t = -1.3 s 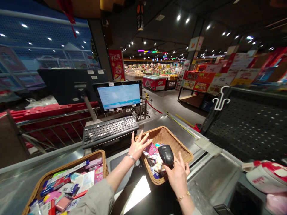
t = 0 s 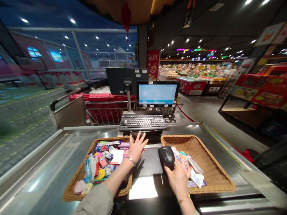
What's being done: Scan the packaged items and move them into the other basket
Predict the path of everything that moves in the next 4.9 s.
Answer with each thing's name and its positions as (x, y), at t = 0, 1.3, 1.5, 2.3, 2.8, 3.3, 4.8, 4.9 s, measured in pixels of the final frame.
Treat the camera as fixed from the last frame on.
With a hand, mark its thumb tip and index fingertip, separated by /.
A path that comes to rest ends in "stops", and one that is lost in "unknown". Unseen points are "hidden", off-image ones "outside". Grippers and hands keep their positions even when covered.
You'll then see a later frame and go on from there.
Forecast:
black handheld barcode scanner: (166, 157) (144, 155) (145, 154) (146, 153) (148, 153) stops
small white and red box: (117, 156) (117, 156) (117, 156) (117, 156) (123, 149) (124, 147) (121, 150) (121, 148)
left hand: (145, 149)/(148, 140) (118, 161)/(118, 149) (120, 163)/(118, 149) (120, 164)/(119, 148) (125, 157)/(122, 142) (127, 154)/(124, 140) (121, 156)/(120, 145) (120, 154)/(120, 143)
right hand: (168, 164)/(169, 157) (146, 163)/(146, 157) (146, 162)/(145, 157) (148, 161)/(147, 156) (149, 162)/(150, 155) (151, 163)/(151, 156) stops

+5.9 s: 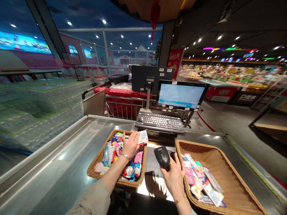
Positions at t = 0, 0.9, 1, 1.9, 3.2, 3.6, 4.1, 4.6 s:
black handheld barcode scanner: (162, 157) (162, 158) (162, 158) (162, 158) (183, 165) (195, 171) (211, 179) (221, 187)
small white and red box: (142, 138) (148, 137) (149, 137) (149, 137) (168, 140) (179, 143) (190, 148) (203, 157)
left hand: (138, 144)/(141, 133) (145, 144)/(146, 134) (146, 144)/(147, 134) (147, 143)/(147, 133) (163, 145)/(166, 135) (173, 148)/(178, 138) (184, 153)/(188, 142) (194, 158)/(197, 146)
right hand: (164, 166)/(164, 157) (164, 166)/(163, 158) (164, 166)/(163, 158) (164, 166)/(163, 158) (184, 174)/(186, 165) (194, 178)/(200, 170) (209, 187)/(214, 180) (218, 196)/(221, 188)

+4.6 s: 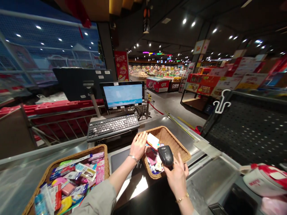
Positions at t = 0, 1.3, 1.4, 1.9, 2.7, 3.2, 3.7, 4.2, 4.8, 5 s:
black handheld barcode scanner: (166, 156) (127, 160) (126, 160) (122, 161) stops
small white and red box: (152, 141) (151, 147) stops
egg-shaped candy package: (98, 194) (98, 194) (98, 194) (98, 194) (98, 194) (97, 193) (92, 179) (91, 179) (90, 173) (91, 167)
left hand: (148, 145)/(148, 134) (103, 167)/(98, 154) (100, 169)/(95, 156) (97, 179)/(93, 165) (104, 196)/(101, 185) (105, 195)/(101, 186) (94, 184)/(94, 172) (93, 182)/(94, 174) (93, 176)/(90, 167) (93, 172)/(91, 163)
right hand: (165, 164)/(167, 157) (129, 167)/(129, 160) (128, 168)/(128, 161) (124, 170)/(124, 164) stops

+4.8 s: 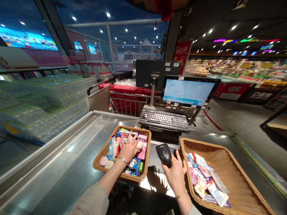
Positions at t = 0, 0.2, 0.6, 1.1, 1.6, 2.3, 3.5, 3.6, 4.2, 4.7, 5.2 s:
egg-shaped candy package: (139, 146) (141, 142) (145, 140) (150, 140) stops
left hand: (140, 149)/(140, 141) (141, 147)/(141, 139) (144, 144)/(144, 136) (149, 145)/(150, 135) stops
right hand: (165, 163)/(165, 156) (166, 163)/(165, 156) (166, 163)/(165, 156) (167, 164)/(165, 155) (167, 165)/(164, 157) (167, 166)/(163, 158) (167, 168)/(162, 158) stops

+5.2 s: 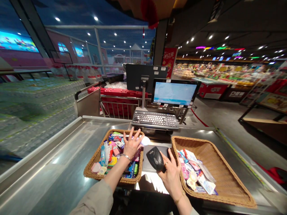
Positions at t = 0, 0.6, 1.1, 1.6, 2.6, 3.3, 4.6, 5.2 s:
egg-shaped candy package: (145, 141) (147, 137) (148, 136) (147, 132) (149, 131) (147, 130) (146, 131) (147, 133)
left hand: (142, 145)/(145, 136) (145, 141)/(143, 133) (147, 139)/(143, 133) (149, 136)/(143, 129) (150, 134)/(144, 127) (148, 133)/(143, 128) (147, 135)/(143, 127) (150, 137)/(145, 130)

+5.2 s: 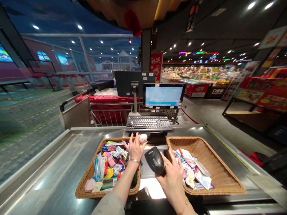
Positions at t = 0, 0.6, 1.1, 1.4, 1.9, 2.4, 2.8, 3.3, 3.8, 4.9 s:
black handheld barcode scanner: (155, 160) (154, 160) (153, 163) (153, 163) (153, 162) (155, 162) (154, 163) (165, 162) (181, 163) (215, 169)
egg-shaped candy package: (143, 139) (144, 140) (144, 140) (144, 140) (144, 140) (141, 139) (138, 142) (147, 140) (161, 139) (196, 163)
left hand: (146, 142)/(140, 136) (149, 143)/(141, 139) (148, 142)/(142, 139) (148, 142)/(142, 139) (147, 141)/(141, 138) (144, 143)/(139, 137) (140, 144)/(136, 138) (148, 143)/(145, 137) (162, 142)/(158, 135) (183, 152)/(185, 140)
right hand: (162, 172)/(156, 161) (161, 172)/(156, 160) (160, 174)/(154, 165) (161, 173)/(155, 162) (161, 173)/(155, 162) (162, 173)/(156, 161) (160, 173)/(155, 162) (169, 172)/(167, 162) (183, 170)/(185, 161) (211, 174)/(213, 174)

